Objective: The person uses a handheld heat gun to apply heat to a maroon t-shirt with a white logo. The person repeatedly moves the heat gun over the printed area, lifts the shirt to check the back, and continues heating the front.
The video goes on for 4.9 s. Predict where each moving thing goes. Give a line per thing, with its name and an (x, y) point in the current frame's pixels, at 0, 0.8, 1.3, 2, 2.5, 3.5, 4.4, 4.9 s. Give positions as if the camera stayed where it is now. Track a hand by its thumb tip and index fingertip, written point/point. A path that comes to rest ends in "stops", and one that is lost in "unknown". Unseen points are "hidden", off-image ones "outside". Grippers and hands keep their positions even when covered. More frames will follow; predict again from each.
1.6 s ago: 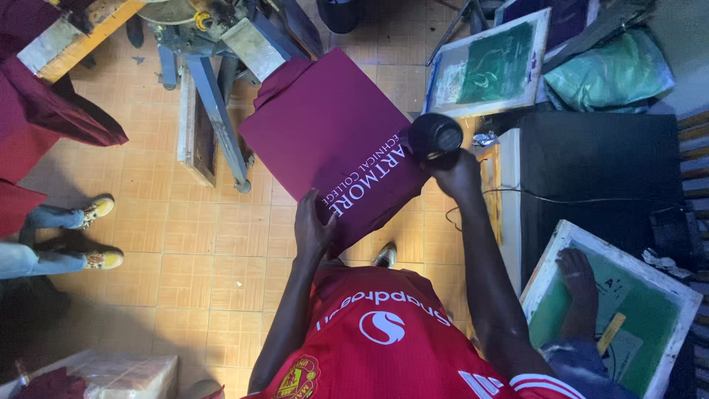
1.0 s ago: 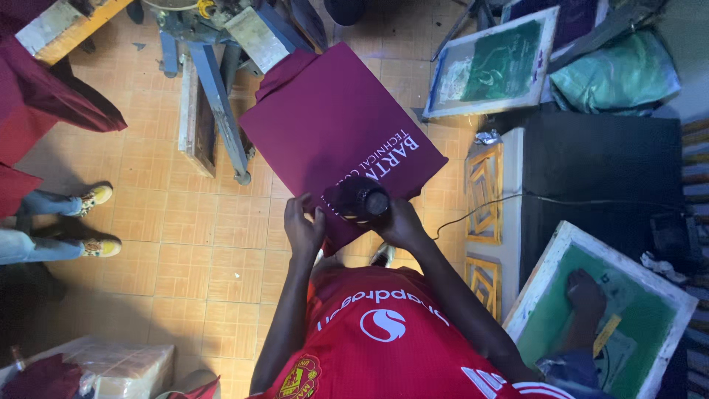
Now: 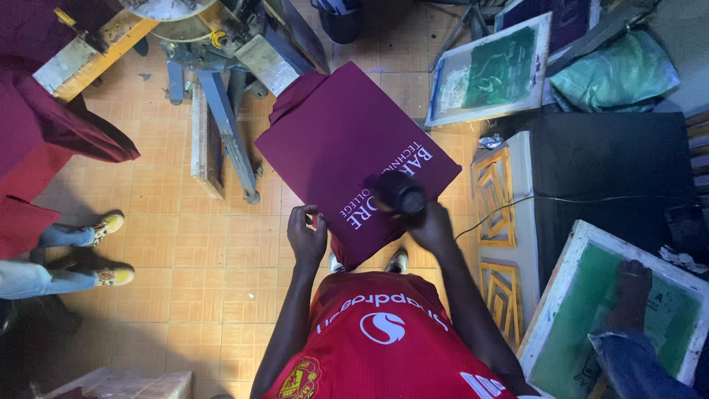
black hair dryer (heat gun): (399, 194) (439, 161) (408, 198) (453, 170) (391, 215) (400, 215) (446, 182) (371, 221)
left hand: (319, 217)/(317, 210) (313, 228)/(305, 215) (321, 227)/(310, 211) (317, 231)/(307, 214) (316, 224)/(306, 208) (321, 227)/(307, 211) (318, 234)/(306, 219) (316, 234)/(304, 221)
right hand: (405, 217)/(414, 216) (441, 186)/(449, 184) (404, 223)/(417, 214) (443, 192)/(460, 191) (392, 235)/(407, 230) (392, 238)/(410, 227) (429, 209)/(448, 206) (373, 241)/(378, 226)

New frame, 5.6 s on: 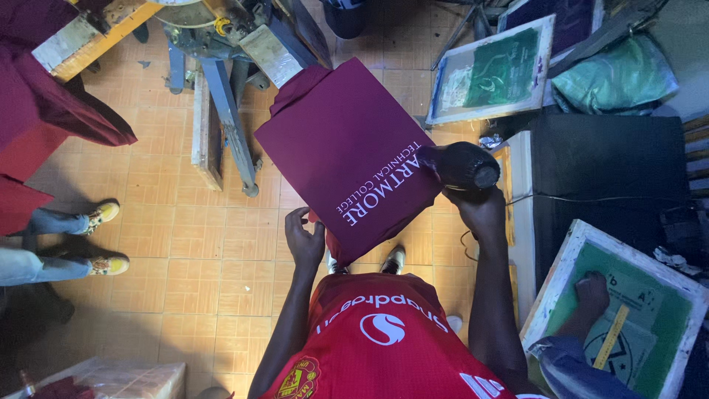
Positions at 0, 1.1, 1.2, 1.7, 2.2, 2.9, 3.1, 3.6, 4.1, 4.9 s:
black hair dryer (heat gun): (463, 167) (409, 173) (431, 162) (456, 174) (457, 156) (403, 181) (388, 200) (435, 177) (379, 211) (435, 184)
left hand: (319, 225)/(309, 209) (322, 232)/(312, 219) (324, 233)/(315, 222) (328, 228)/(322, 221) (331, 225)/(327, 220) (339, 221)/(337, 219) (334, 222)/(335, 221) (327, 225)/(316, 206) (328, 219)/(317, 196) (321, 211)/(314, 196)
right hand: (441, 190)/(460, 189) (418, 200)/(426, 199) (434, 191)/(441, 190) (432, 198)/(455, 194) (443, 176)/(449, 186) (401, 211)/(414, 192) (391, 225)/(398, 214) (427, 200)/(443, 197) (385, 229)/(395, 227) (417, 202)/(440, 199)

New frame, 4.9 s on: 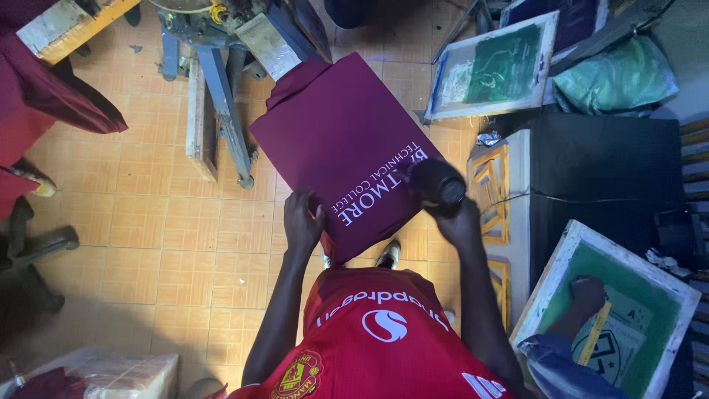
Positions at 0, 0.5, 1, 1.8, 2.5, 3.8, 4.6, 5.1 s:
black hair dryer (heat gun): (438, 184) (406, 194) (432, 188) (404, 206) (405, 205) (444, 177) (446, 168) (433, 187)
left hand: (320, 208)/(313, 193) (318, 204)/(312, 191) (315, 203)/(310, 191) (311, 209)/(307, 196) (307, 207)/(304, 197) (336, 204)/(313, 176) (353, 210)/(329, 181) (351, 215)/(325, 184)
right hand: (419, 203)/(442, 199) (405, 216)/(415, 213) (418, 203)/(435, 202) (403, 232)/(419, 218) (406, 222)/(418, 217) (431, 194)/(451, 190) (436, 188)/(452, 179) (429, 207)/(446, 199)

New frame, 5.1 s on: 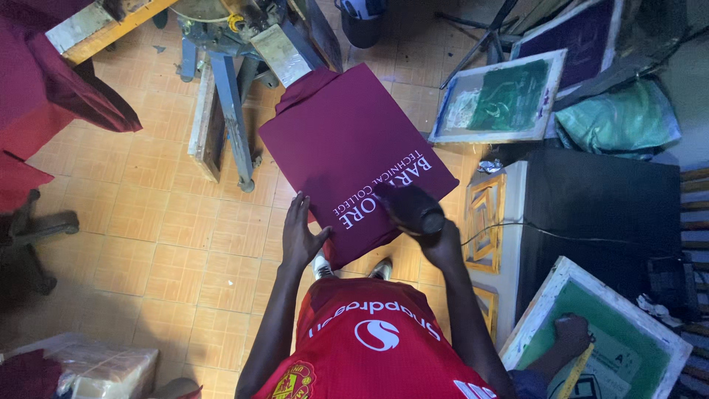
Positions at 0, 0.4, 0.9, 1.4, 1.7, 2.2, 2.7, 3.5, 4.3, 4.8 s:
black hair dryer (heat gun): (412, 211) (376, 220) (419, 192) (433, 199) (410, 213) (399, 204) (401, 214) (427, 211) (410, 201) (440, 206)
maroon t-shirt with white logo: (354, 161) (354, 161) (354, 161) (354, 161) (354, 161) (354, 161) (354, 161) (354, 161) (290, 192) (150, 218)
maroon t-shirt with white logo: (39, 98) (39, 98) (39, 98) (39, 98) (39, 98) (39, 98) (39, 98) (39, 98) outside (47, 29)
rotary screen printing carousel: (205, 8) (205, 8) (205, 8) (205, 8) (205, 8) (205, 8) (205, 8) (205, 8) (211, 20) (225, 17)
left hand: (331, 229)/(308, 197) (313, 223)/(298, 200) (299, 227)/(291, 211) (321, 230)/(311, 217) (328, 227)/(317, 211) (314, 233)/(304, 215) (309, 234)/(297, 216) (301, 237)/(289, 221) (266, 246)/(255, 232) (314, 223)/(309, 211)
right hand: (406, 229)/(425, 224) (391, 239)/(399, 231) (416, 216)/(426, 209) (436, 215)/(444, 214) (424, 229)/(427, 228) (409, 223)/(413, 218) (402, 235)/(415, 230) (419, 230)/(435, 225) (407, 227)/(408, 218) (415, 229)/(414, 219)

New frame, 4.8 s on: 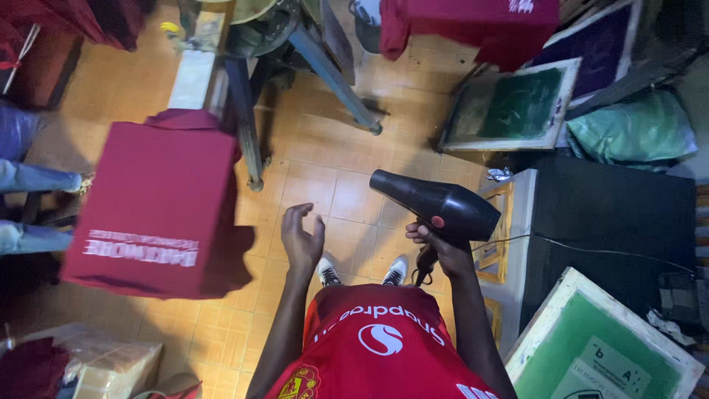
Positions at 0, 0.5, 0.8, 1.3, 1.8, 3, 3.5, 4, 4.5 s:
black hair dryer (heat gun): (443, 206) (486, 207) (477, 210) (478, 189) (391, 216) (386, 207) (449, 178) (370, 213) (405, 200)
maroon t-shirt with white logo: (157, 205) (86, 170) (73, 134) (47, 90) stops
maroon t-shirt with white logo: (471, 24) (447, 82) (405, 126) (365, 159) (353, 163) stops
rotary screen printing carousel: (238, 17) (240, 6) (240, 8) (233, 11) (216, 22) stops
left hand: (317, 219)/(313, 207) (347, 211)/(344, 197) (364, 217)/(358, 198) (353, 226)/(341, 200) (332, 223)/(324, 200) (321, 217)/(309, 199) (321, 221)/(310, 202) (314, 224)/(307, 207) (315, 224)/(308, 209)
right hand: (418, 228)/(417, 219) (451, 224)/(454, 218) (450, 230)/(452, 228) (443, 205)/(467, 189) (392, 238)/(408, 230) (392, 226)/(401, 220) (436, 201)/(448, 202) (375, 239)/(385, 225) (407, 226)/(416, 219)

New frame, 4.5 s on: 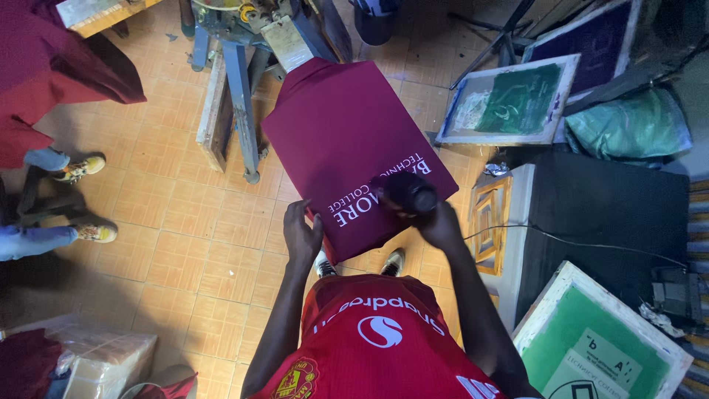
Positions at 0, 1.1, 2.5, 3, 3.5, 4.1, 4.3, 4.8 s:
black hair dryer (heat gun): (409, 193) (369, 224) (372, 234) (415, 191) (441, 202) (429, 195) (408, 206) (357, 227)
maroon t-shirt with white logo: (39, 69) (39, 69) (39, 69) (39, 69) (39, 69) (39, 69) (39, 69) (36, 46)
maroon t-shirt with white logo: (356, 155) (356, 155) (356, 155) (356, 155) (356, 155) (356, 155) (356, 155) (268, 185)
rotary screen printing carousel: (218, 2) (218, 2) (218, 2) (218, 2) (218, 2) (218, 2) (218, 2) (229, 15)
left hand: (318, 216)/(311, 201) (313, 218)/(311, 203) (309, 220)/(307, 204) (331, 217)/(330, 212) (383, 194)/(380, 193) (354, 181)/(351, 180) (330, 187)/(331, 182) (290, 196)/(294, 187)
right hand: (410, 219)/(419, 212) (375, 249)/(387, 237) (371, 252)/(385, 240) (416, 213)/(425, 213) (433, 220)/(449, 219) (421, 217)/(436, 211) (406, 230)/(417, 223) (366, 247)/(372, 234)

